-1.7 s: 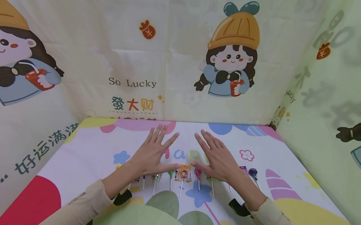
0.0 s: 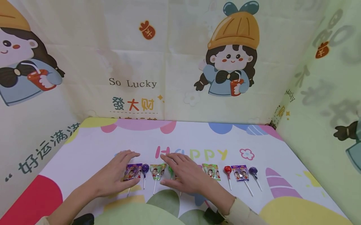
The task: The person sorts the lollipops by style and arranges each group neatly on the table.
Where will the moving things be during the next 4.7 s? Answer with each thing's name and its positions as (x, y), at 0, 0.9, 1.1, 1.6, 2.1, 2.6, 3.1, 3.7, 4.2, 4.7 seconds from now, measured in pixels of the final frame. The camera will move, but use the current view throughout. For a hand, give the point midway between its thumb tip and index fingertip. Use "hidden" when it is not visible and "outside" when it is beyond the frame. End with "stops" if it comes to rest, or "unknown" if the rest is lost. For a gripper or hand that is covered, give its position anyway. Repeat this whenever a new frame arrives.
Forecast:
purple flat-wrapped lollipop: (133, 173) (133, 173) (133, 173) (133, 173) (134, 171) (135, 171) (135, 170) (134, 169) (133, 155) (132, 148)
left hand: (138, 169) (132, 177) (133, 177) (133, 175) (133, 175) (134, 175) (133, 175) (134, 172) (133, 159) (131, 151)
right hand: (160, 171) (155, 174) (155, 176) stops

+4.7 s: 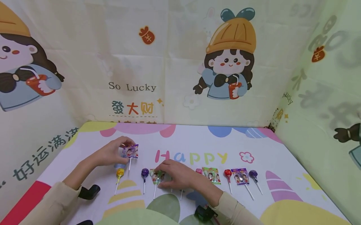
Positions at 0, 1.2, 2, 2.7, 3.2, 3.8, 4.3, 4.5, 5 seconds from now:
green flat-wrapped lollipop: (157, 176) (157, 176) (157, 176) (157, 175) (158, 170) (156, 157) (150, 150) stops
right hand: (155, 181) (155, 181) (155, 180) (156, 179) (156, 174) (153, 161) (148, 153) (147, 151) (146, 150)

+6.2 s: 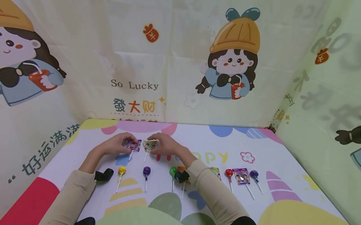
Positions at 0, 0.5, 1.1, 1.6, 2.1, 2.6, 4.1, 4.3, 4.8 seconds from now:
right hand: (147, 147) (151, 146) (158, 151) (165, 157) (174, 163) (183, 168) (184, 176) stops

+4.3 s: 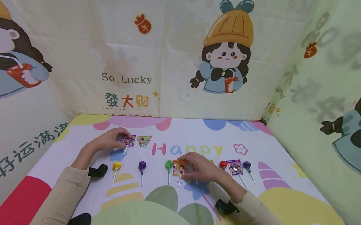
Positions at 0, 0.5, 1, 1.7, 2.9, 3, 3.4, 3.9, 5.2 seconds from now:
orange flat-wrapped lollipop: (180, 167) (180, 168) (180, 168) (181, 167) (182, 165) (182, 164) (180, 156) (171, 147) (159, 143)
right hand: (179, 171) (180, 171) (179, 171) (180, 169) (181, 167) (182, 165) (180, 157) (170, 149) (158, 144)

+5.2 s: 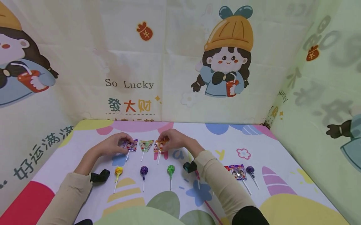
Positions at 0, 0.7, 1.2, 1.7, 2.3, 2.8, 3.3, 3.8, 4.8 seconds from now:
right hand: (159, 148) (159, 147) (162, 147) (167, 151) (172, 159) (178, 162) (185, 163) (193, 165) (204, 170)

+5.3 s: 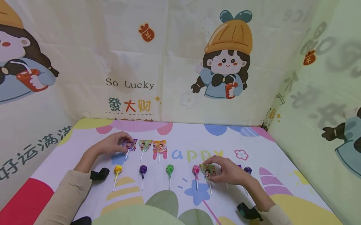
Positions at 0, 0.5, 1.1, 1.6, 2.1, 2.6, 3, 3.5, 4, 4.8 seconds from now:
green flat-wrapped lollipop: (209, 171) (209, 171) (208, 171) (209, 171) (209, 170) (208, 165) (203, 159) (192, 152) (184, 146) (176, 144)
right hand: (206, 175) (208, 176) (207, 176) (207, 174) (208, 175) (207, 168) (201, 161) (191, 155) (183, 149) (174, 145)

